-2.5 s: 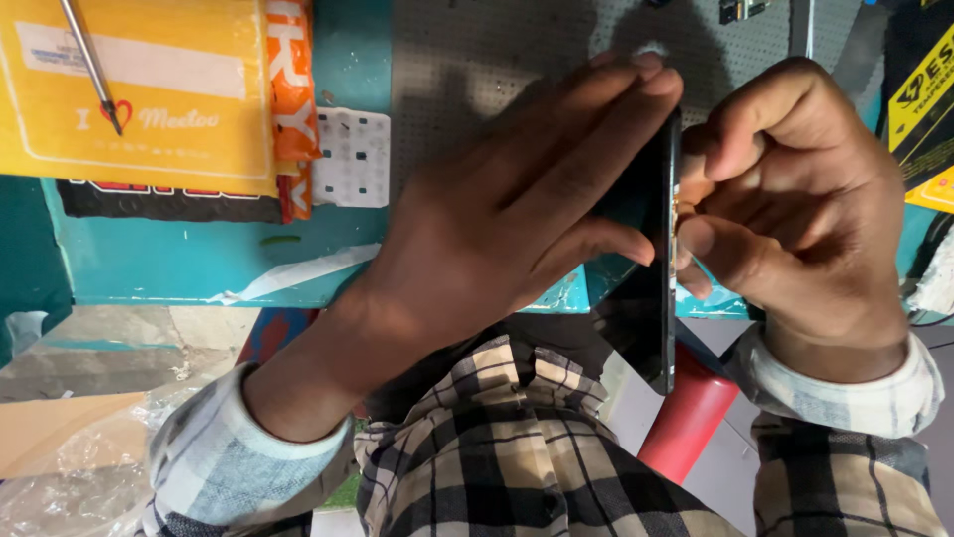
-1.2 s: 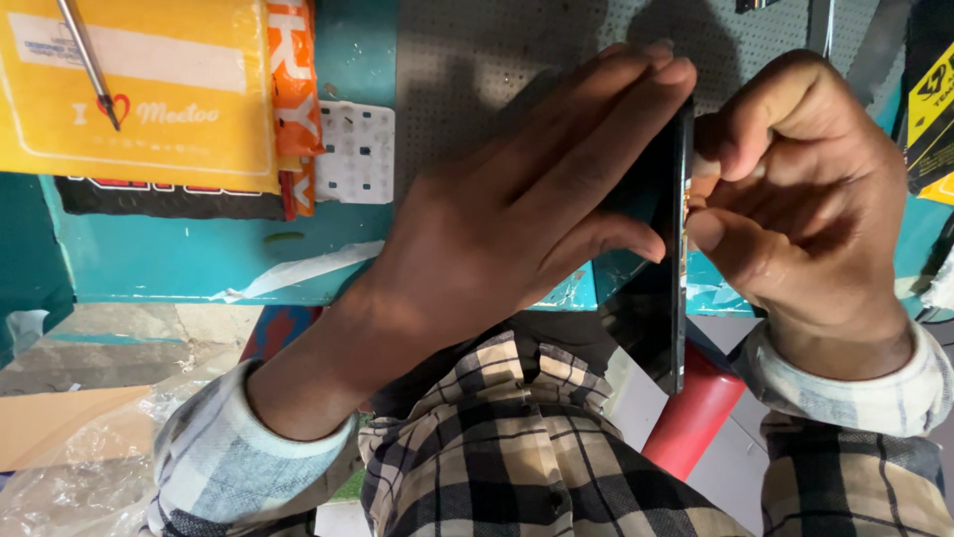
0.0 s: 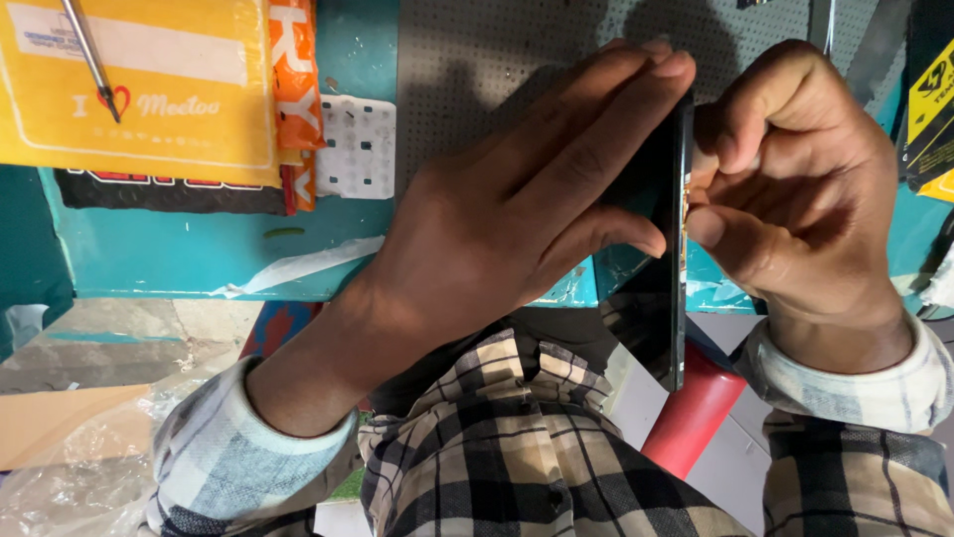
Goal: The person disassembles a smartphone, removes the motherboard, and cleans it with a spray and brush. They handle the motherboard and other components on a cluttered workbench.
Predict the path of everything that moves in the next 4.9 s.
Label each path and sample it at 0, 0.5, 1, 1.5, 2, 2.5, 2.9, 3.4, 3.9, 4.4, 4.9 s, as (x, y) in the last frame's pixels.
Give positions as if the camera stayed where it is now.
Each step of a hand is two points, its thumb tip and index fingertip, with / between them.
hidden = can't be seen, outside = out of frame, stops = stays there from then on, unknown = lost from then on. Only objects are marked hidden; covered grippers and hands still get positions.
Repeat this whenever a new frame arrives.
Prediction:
left hand: (620, 262)/(651, 89) (635, 254)/(653, 91) (644, 249)/(656, 87) (641, 254)/(658, 88) (639, 256)/(655, 94) (636, 258)/(664, 93) (623, 264)/(660, 97) (636, 260)/(659, 97) (629, 263)/(660, 96) stops
right hand: (690, 218)/(737, 149) (700, 220)/(731, 153) (699, 221)/(735, 153) (705, 217)/(732, 159) (715, 185)/(735, 142) (712, 190)/(737, 142) (712, 197)/(734, 148) (705, 196)/(725, 140) (717, 199)/(729, 140) (714, 200)/(727, 133) (717, 198)/(718, 134)

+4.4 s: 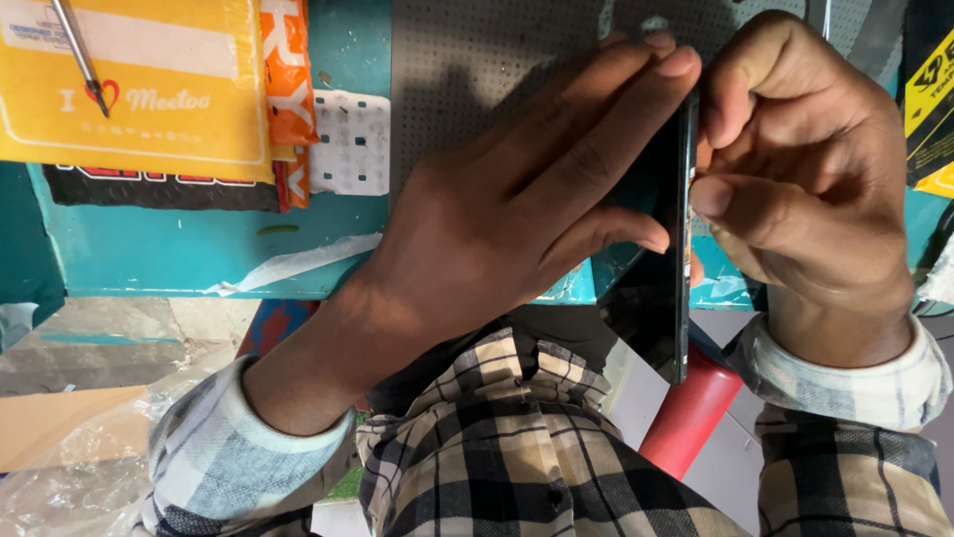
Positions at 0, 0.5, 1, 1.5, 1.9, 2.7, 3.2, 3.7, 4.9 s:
smartphone display frame: (672, 234) (673, 232) (672, 234) (663, 233) (657, 227) (648, 207) (663, 224) (502, 189) (560, 240)
orange flex cable strip: (690, 201) (690, 202) (693, 205) (720, 223) (823, 287) hidden hidden hidden outside
left hand: (626, 257)/(656, 91) (623, 255)/(656, 87) (623, 253)/(658, 87) (630, 254)/(657, 90) (641, 254)/(663, 97) (681, 244)/(742, 120) (672, 310)/(657, 37) (408, 312)/outside (589, 412)/outside
right hand: (712, 194)/(725, 125) (716, 191)/(716, 126) (714, 188)/(714, 121) (743, 193)/(721, 121) (738, 308)/(714, 264) (699, 362)/(746, 330) (791, 375)/(838, 395) (791, 341)/(841, 305) (758, 229)/(805, 212)

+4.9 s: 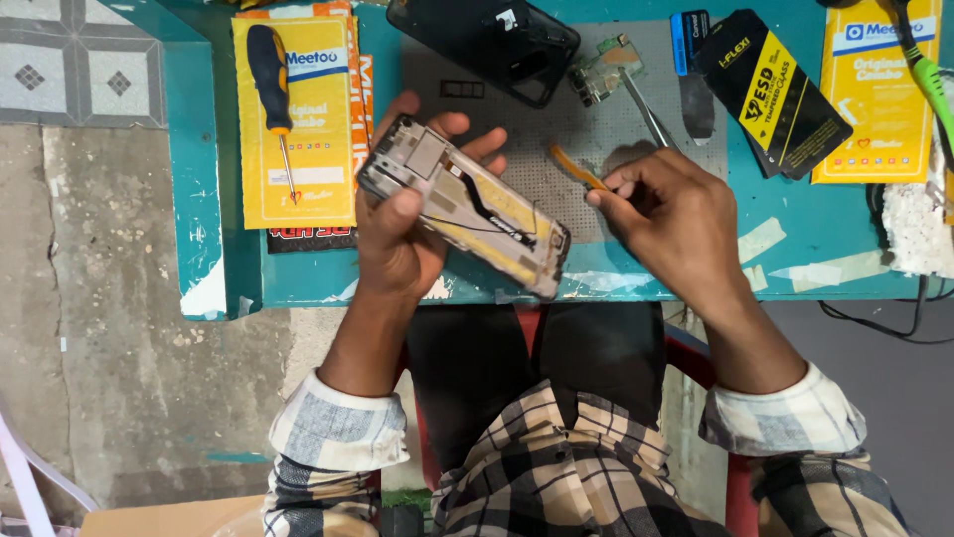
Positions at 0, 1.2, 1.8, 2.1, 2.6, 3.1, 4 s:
smartphone display frame: (465, 206) (554, 179) (558, 178) (566, 183) stops
orange flex cable strip: (578, 169) (652, 11) outside (652, 14) stops
green motherboard with metal shields: (605, 70) (605, 70) (605, 70) (606, 73) (616, 73) (609, 49) (642, 144)
left hand: (417, 198)/(416, 93) (527, 229)/(490, 117) (528, 225)/(489, 129) (535, 231)/(490, 136) (538, 232)/(482, 128) (539, 231)/(486, 126) (550, 201)/(537, 161)
right hand: (592, 198)/(614, 184) (658, 41)/(677, 18) (619, 91)/(606, 30) (622, 93)/(622, 32) (629, 89)/(646, 39) (641, 46)/(661, 41) (677, 154)/(680, 174)

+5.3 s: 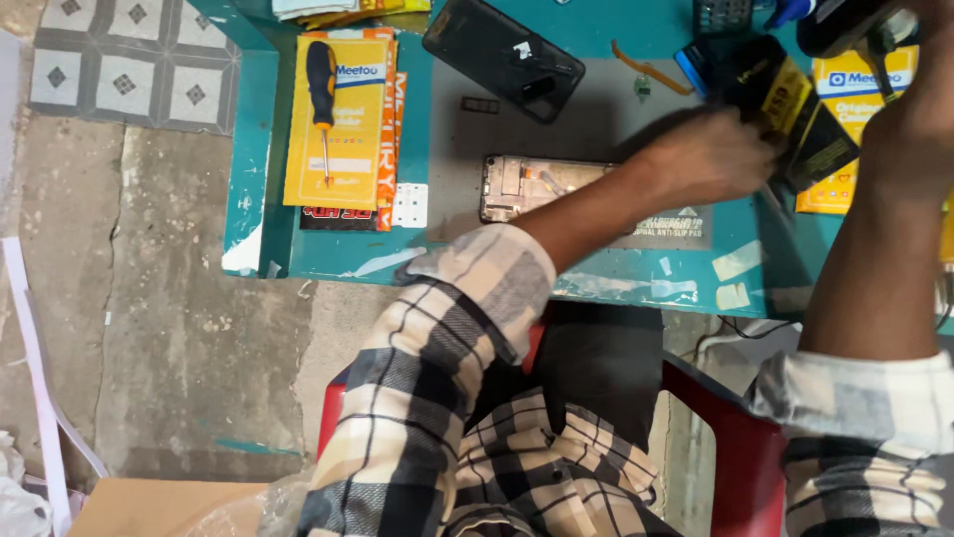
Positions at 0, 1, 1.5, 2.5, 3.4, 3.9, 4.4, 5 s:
green motherboard with metal shields: hidden (612, 98) (601, 113) (597, 58) (603, 67) (603, 62) (594, 54) (583, 47)
metal tweezers: (771, 194) (724, 88) stops
left hand: (751, 169)/(760, 157) (558, 89)/(572, 78) (573, 108)/(581, 79) (571, 91)/(576, 75) (569, 92)/(578, 79) (570, 93)/(579, 76) (566, 91)/(573, 71) (554, 75)/(564, 57)

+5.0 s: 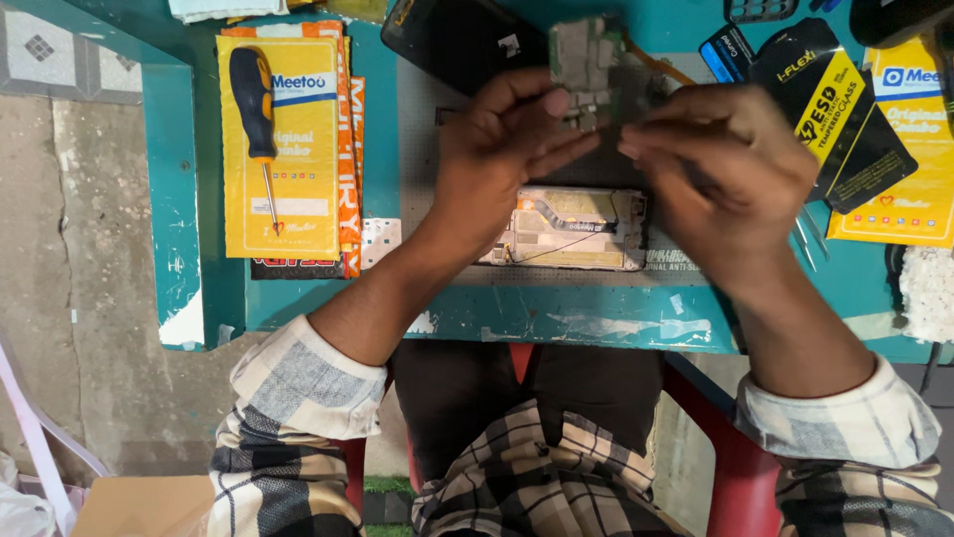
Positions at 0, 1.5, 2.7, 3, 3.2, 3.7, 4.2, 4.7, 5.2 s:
green motherboard with metal shields: (592, 72) (580, 82) (597, 89) (599, 90) (600, 94) (594, 96) (596, 99) (611, 111) (610, 112)
left hand: (554, 111)/(566, 80) (556, 114)/(567, 78) (575, 129)/(582, 93) (576, 132)/(586, 95) (576, 131)/(588, 97) (571, 126)/(582, 91) (579, 133)/(589, 100) (590, 146)/(600, 116) (592, 148)/(602, 115)
right hand: (628, 144)/(635, 134) (603, 138)/(627, 118) (607, 135)/(614, 118) (602, 138)/(618, 126) (600, 140)/(616, 129) (588, 161)/(600, 135) (578, 161)/(586, 140) (592, 162)/(596, 147) (606, 162)/(603, 154)

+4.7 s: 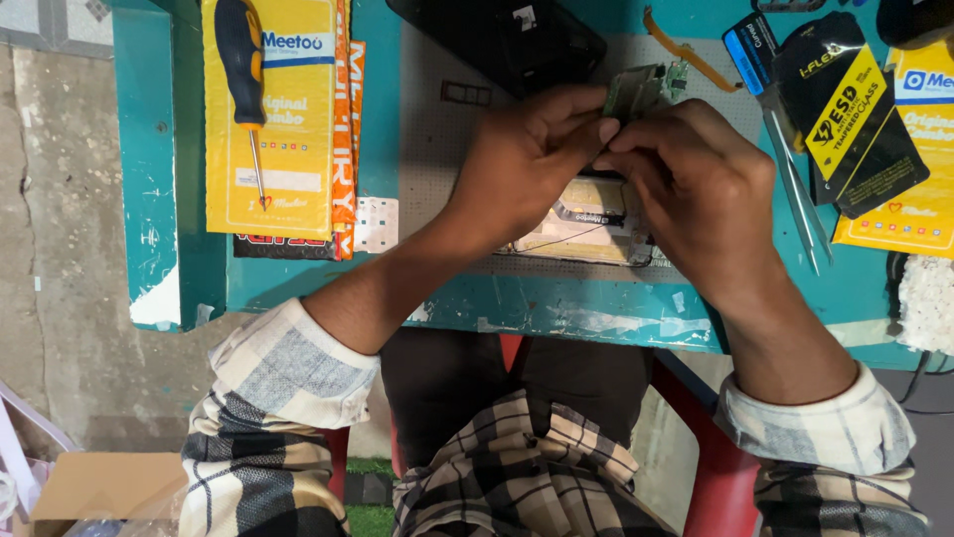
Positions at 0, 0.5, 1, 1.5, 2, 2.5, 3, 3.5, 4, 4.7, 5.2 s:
green motherboard with metal shields: (637, 95) (635, 97) (628, 81) (606, 60) (533, 32) (566, 41) (573, 48) (580, 45) (573, 47) (577, 50) (590, 47)
small black camera module: hidden hidden hidden hidden hidden (614, 123) (615, 122) (615, 114) (589, 129) (551, 150) (550, 149)
left hand: (610, 132)/(622, 100) (612, 134)/(624, 100) (604, 116)/(616, 77) (580, 90)/(591, 53) (514, 39)/(528, 21) (540, 55)/(554, 22) (547, 59)/(559, 29) (555, 60)/(565, 26) (547, 55)/(554, 27) (552, 62)/(561, 28) (562, 68)/(572, 32)
right hand: (612, 149)/(619, 134) (626, 151)/(625, 141) (615, 157)/(625, 143) (621, 159)/(619, 148) (632, 130)/(631, 112) (626, 129)/(632, 112) (625, 123)/(634, 104) (627, 124)/(633, 98) (584, 149)/(586, 133) (562, 153)/(564, 130) (617, 123)/(639, 101)

